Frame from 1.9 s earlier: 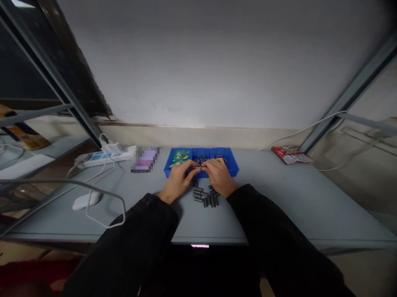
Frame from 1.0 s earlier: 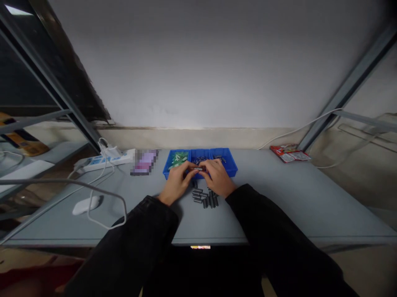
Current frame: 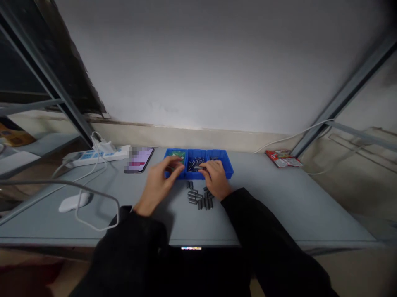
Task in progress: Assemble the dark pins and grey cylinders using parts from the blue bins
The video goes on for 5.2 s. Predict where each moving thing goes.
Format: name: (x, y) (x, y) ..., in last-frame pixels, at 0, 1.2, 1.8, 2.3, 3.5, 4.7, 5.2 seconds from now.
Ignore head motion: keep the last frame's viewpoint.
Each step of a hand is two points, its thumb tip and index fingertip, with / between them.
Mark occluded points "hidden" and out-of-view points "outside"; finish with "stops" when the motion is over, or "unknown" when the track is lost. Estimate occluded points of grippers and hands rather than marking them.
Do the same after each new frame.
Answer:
grey metal cylinder: (200, 168) (201, 156) (201, 165) stops
left hand: (186, 168)/(185, 162) (200, 161)/(202, 157) (200, 166)/(200, 163) stops
right hand: (200, 169)/(198, 169) (203, 159)/(202, 160) (202, 164)/(201, 168) (201, 165)/(200, 169) (200, 166)/(199, 164) stops

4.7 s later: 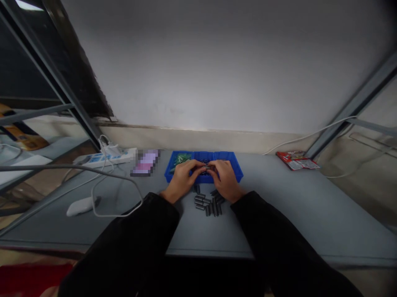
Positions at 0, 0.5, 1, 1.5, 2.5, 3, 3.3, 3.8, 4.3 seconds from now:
left hand: (204, 169)/(205, 167) (204, 168)/(205, 167) (205, 169)/(205, 167) (205, 169)/(205, 167) (212, 183)/(216, 181) (215, 190)/(225, 186) (213, 192)/(225, 188) (213, 195)/(222, 191) (210, 176)/(213, 169)
right hand: (208, 169)/(207, 169) (208, 169)/(206, 169) (208, 169)/(206, 169) (208, 168)/(206, 168) (234, 159)/(230, 156) (229, 160)/(225, 158) (229, 160)/(225, 158) (230, 160)/(225, 158) (216, 164)/(213, 166)

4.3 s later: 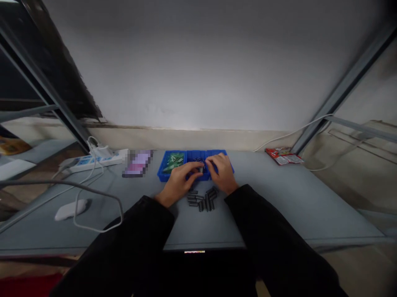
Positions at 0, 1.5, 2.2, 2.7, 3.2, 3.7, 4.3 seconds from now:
left hand: (202, 174)/(205, 167) (197, 168)/(198, 165) (199, 169)/(200, 166) (198, 169)/(199, 166) (198, 169)/(199, 166) (198, 169)/(198, 166) (187, 184)/(186, 183)
right hand: (208, 162)/(206, 164) (202, 168)/(197, 168) (203, 167)/(200, 167) (202, 167)/(199, 166) (201, 169)/(199, 167) (205, 165)/(202, 166) (228, 157)/(225, 152)

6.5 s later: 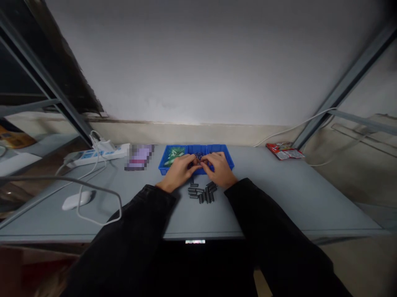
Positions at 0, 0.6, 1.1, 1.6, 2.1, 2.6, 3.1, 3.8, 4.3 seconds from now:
left hand: (202, 166)/(197, 167) (201, 163)/(198, 164) (201, 162)/(201, 160) (201, 163)/(201, 161) (200, 163)/(200, 161) (200, 163)/(200, 162) (201, 163)/(201, 161) stops

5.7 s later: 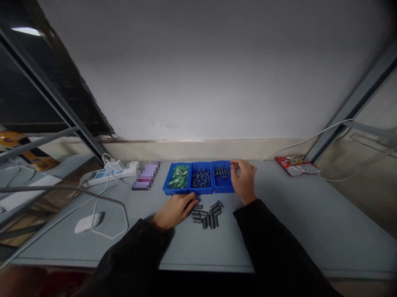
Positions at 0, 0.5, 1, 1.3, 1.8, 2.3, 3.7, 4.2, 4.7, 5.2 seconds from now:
grey metal cylinder: hidden (190, 199) (188, 194) (201, 181) (201, 185) stops
left hand: (197, 201)/(194, 205) (193, 204)/(194, 197) (190, 196)/(191, 193) (203, 180)/(201, 178) (203, 186)/(204, 185) stops
right hand: (233, 166)/(229, 163) (224, 171)/(220, 170) (216, 176)/(212, 178) (206, 183)/(206, 182) (206, 184)/(203, 182) (205, 185)/(203, 181) (207, 183)/(206, 186) stops

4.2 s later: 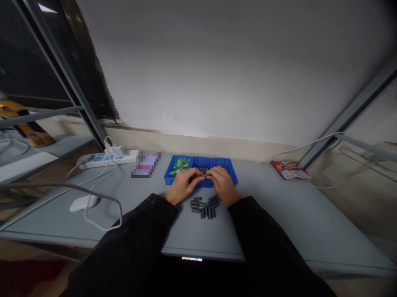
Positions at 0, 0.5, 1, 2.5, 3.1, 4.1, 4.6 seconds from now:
grey metal cylinder: (205, 176) (205, 176) (205, 175) (205, 175) (234, 166) hidden hidden
grey metal cylinder: (198, 199) (198, 199) (198, 199) (198, 199) (198, 199) (198, 197) (205, 186)
left hand: (203, 178)/(203, 177) (204, 178)/(203, 177) (203, 177)/(203, 177) (202, 177)/(203, 176) (199, 190)/(200, 190) (199, 197)/(198, 198) (206, 187)/(204, 187)
right hand: (207, 175)/(205, 177) (208, 175)/(205, 176) (207, 176)/(206, 177) (205, 177)/(204, 177) (229, 163)/(228, 162) (223, 169)/(219, 168) (221, 167)/(217, 167)

